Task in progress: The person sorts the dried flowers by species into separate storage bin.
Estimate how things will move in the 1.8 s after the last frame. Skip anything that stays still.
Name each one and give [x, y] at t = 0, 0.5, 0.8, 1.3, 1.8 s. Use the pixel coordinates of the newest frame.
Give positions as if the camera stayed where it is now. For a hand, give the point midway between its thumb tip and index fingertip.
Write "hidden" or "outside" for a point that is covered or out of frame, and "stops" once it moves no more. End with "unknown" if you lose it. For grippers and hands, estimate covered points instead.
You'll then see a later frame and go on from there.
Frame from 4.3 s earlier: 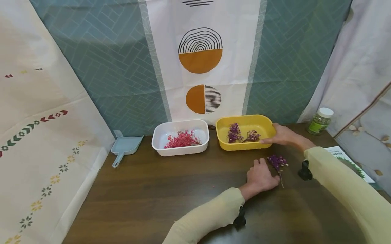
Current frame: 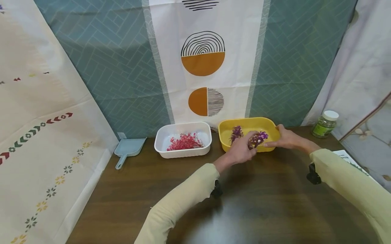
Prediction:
purple dried flower sprig: [257, 139] [251, 124] [251, 121] [250, 128] [246, 131]
left hand: [257, 142] [247, 126] [246, 123] [245, 125] [236, 127]

